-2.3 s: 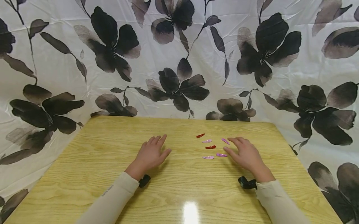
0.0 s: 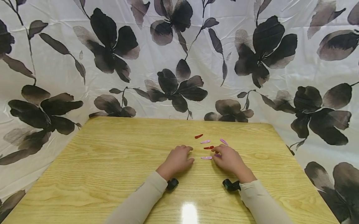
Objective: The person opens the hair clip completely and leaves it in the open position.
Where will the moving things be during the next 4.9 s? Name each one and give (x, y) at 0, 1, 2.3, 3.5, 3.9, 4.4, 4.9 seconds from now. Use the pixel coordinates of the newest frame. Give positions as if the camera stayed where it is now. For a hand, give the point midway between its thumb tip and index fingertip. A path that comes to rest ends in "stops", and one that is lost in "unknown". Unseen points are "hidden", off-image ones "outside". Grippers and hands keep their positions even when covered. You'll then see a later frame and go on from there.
light pink hair clip: (206, 158) (206, 158) (207, 159) (205, 156) (202, 155) (197, 153) (192, 151)
left hand: (188, 153) (194, 156) (196, 157) (194, 156) (192, 155) (187, 152) (182, 150)
right hand: (207, 153) (204, 156) (204, 158) (201, 155) (200, 153) (195, 152) (191, 151)

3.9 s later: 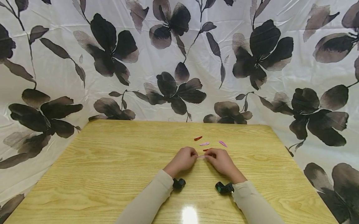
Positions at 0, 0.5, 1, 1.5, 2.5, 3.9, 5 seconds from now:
light pink hair clip: (201, 157) (196, 155) (191, 153) (186, 152) (185, 153) stops
left hand: (192, 156) (187, 154) (182, 152) (178, 151) (176, 152) stops
right hand: (199, 155) (194, 154) (190, 153) (185, 152) (183, 153) stops

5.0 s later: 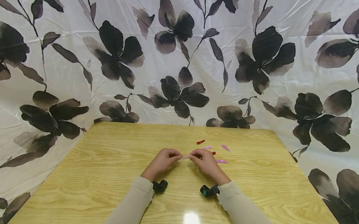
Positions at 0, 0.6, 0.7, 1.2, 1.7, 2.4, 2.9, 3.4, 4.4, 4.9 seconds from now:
light pink hair clip: (186, 157) (182, 159) (182, 159) (181, 161) (181, 162) (181, 164) (181, 164) (181, 164) hidden hidden
left hand: (177, 156) (174, 156) (174, 156) (172, 159) (172, 161) (172, 162) (172, 162) (172, 161) (182, 158) (190, 158)
right hand: (184, 156) (181, 157) (180, 157) (179, 160) (179, 161) (179, 163) (179, 163) (180, 163) (188, 160) (195, 158)

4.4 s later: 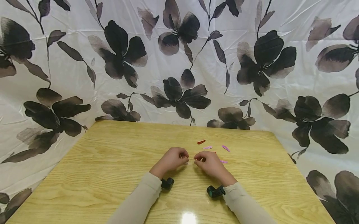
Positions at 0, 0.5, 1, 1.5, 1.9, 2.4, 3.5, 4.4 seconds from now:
left hand: (183, 158) (191, 158) (195, 158) (198, 157) (202, 157) (206, 157) (211, 159) (212, 160)
right hand: (189, 160) (196, 157) (202, 157) (208, 155) (211, 156) (215, 157) (218, 161) (219, 162)

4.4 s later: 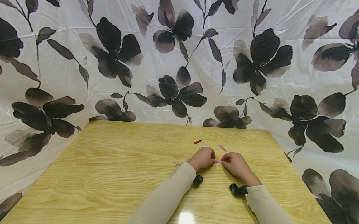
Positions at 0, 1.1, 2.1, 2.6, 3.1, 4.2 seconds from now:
bright pink hair clip: (218, 162) (218, 161) (211, 158) (207, 156) (202, 155) (192, 155)
left hand: (209, 159) (209, 160) (201, 157) (197, 155) (193, 154) (184, 154)
right hand: (216, 162) (215, 162) (209, 158) (204, 157) (200, 156) (191, 155)

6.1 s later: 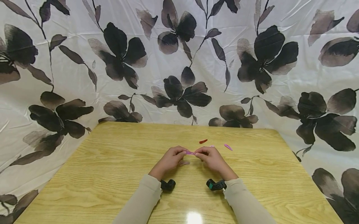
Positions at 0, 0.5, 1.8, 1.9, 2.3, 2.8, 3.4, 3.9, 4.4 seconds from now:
bright pink hair clip: (190, 153) (190, 153) (190, 154) (190, 154) (188, 153) (186, 153) (182, 153) (179, 154) (179, 156)
left hand: (183, 152) (183, 153) (183, 153) (182, 154) (180, 153) (178, 152) (173, 152) (171, 153) (171, 156)
right hand: (189, 153) (190, 153) (189, 153) (189, 153) (187, 151) (185, 151) (181, 151) (178, 153) (178, 155)

